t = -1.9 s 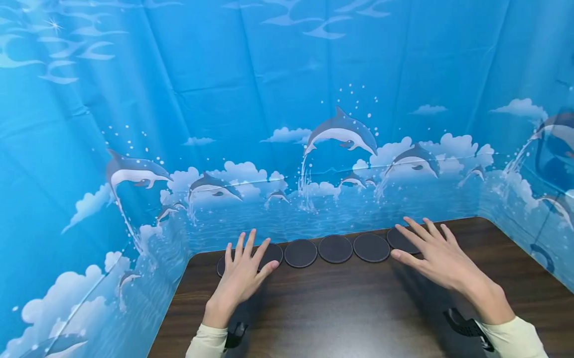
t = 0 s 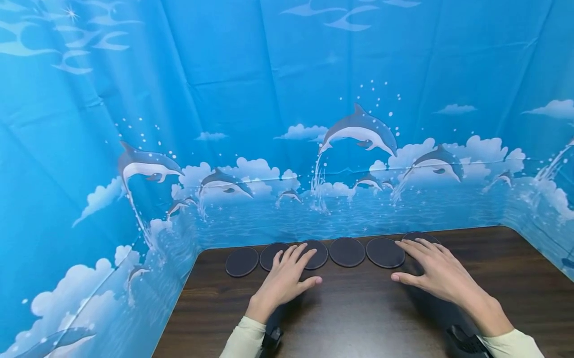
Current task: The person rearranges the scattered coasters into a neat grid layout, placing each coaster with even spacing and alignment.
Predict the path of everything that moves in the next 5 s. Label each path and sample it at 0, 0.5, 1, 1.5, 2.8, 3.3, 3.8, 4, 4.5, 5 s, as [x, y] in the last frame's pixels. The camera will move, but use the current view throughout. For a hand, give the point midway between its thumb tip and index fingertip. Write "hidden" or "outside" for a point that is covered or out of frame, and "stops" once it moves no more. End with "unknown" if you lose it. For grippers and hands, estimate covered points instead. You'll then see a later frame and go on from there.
right hand: [388, 259] [380, 257] [371, 252] [363, 249] [354, 251] [354, 251] [353, 253] stops

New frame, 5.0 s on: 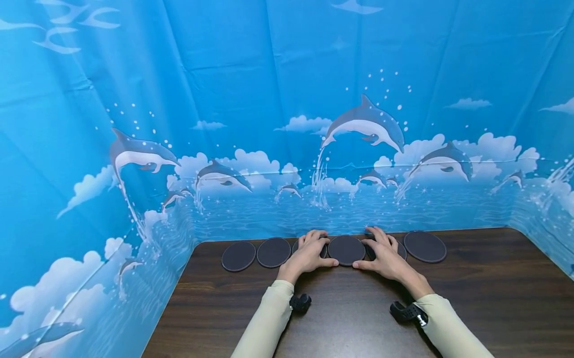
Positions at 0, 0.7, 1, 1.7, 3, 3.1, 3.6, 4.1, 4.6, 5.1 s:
round black coaster: [346, 250] [347, 249] [349, 249] [350, 257] [332, 284] [330, 286] [325, 295] [322, 296] [322, 302] [322, 305]
left hand: [328, 251] [329, 252] [330, 251] [329, 261] [310, 290] [308, 291] [303, 301] [300, 301] [299, 305] [298, 309]
right hand: [350, 252] [351, 251] [352, 251] [354, 259] [339, 287] [337, 288] [332, 296] [330, 299] [330, 305] [329, 311]

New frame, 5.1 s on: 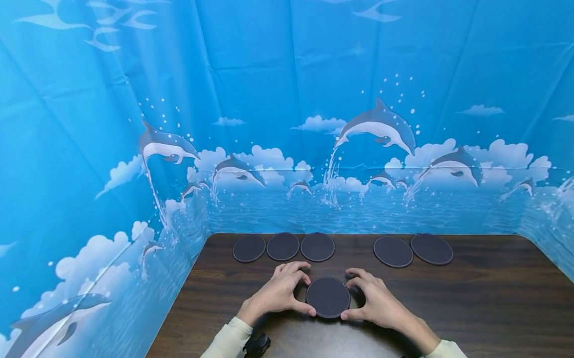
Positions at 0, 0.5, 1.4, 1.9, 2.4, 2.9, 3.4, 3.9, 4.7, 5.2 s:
left hand: [306, 299] [306, 301] [306, 303] [306, 300] [304, 283] [303, 265] [304, 248] [300, 247] [303, 249] [303, 251]
right hand: [335, 303] [334, 304] [336, 307] [338, 301] [344, 280] [341, 267] [333, 251] [325, 250] stops

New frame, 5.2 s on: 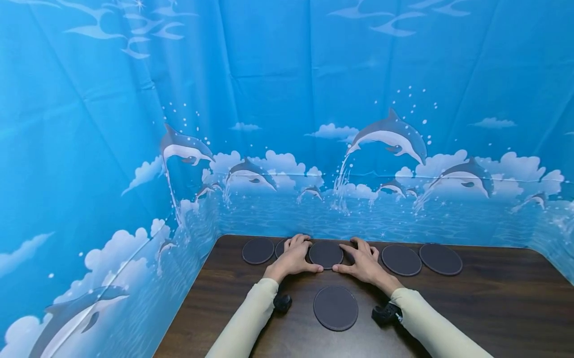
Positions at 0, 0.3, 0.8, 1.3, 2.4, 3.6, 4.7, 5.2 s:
round black coaster: [326, 255] [326, 255] [329, 256] [339, 255] [363, 267] [379, 289] [380, 299] [380, 303]
left hand: [312, 256] [312, 257] [315, 257] [323, 257] [342, 269] [354, 288] [356, 299] [355, 302]
right hand: [330, 255] [331, 255] [333, 256] [344, 257] [368, 269] [385, 291] [385, 302] [385, 305]

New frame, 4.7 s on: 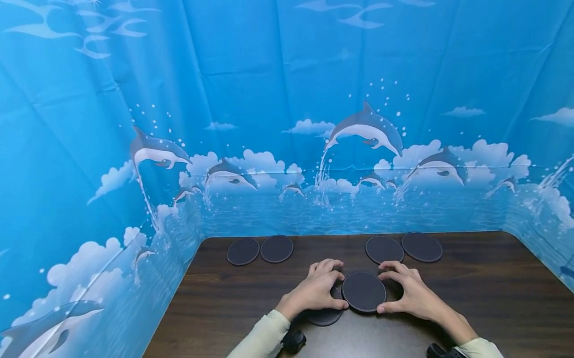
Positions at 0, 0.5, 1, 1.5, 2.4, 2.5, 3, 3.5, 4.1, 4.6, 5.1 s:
left hand: [341, 293] [341, 296] [342, 297] [341, 296] [346, 272] [346, 268] [350, 246] [359, 242] [368, 243] [368, 248] [368, 249]
right hand: [369, 293] [369, 297] [371, 299] [371, 300] [381, 287] [383, 285] [393, 272] [394, 263] [391, 253] [394, 251] [394, 249]

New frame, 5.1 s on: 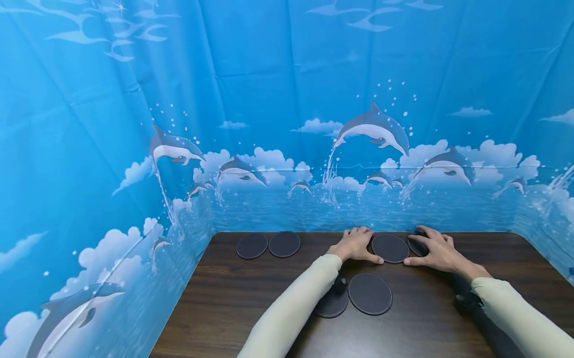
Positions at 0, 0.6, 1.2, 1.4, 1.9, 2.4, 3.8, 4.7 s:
round black coaster: [390, 248] [390, 248] [390, 248] [390, 250] [396, 248] [405, 251] [423, 280] [423, 291]
left hand: [373, 246] [374, 248] [374, 249] [374, 251] [379, 249] [386, 252] [399, 281] [400, 291]
right hand: [400, 247] [395, 250] [393, 251] [393, 252] [401, 244] [411, 249] [430, 276] [429, 292]

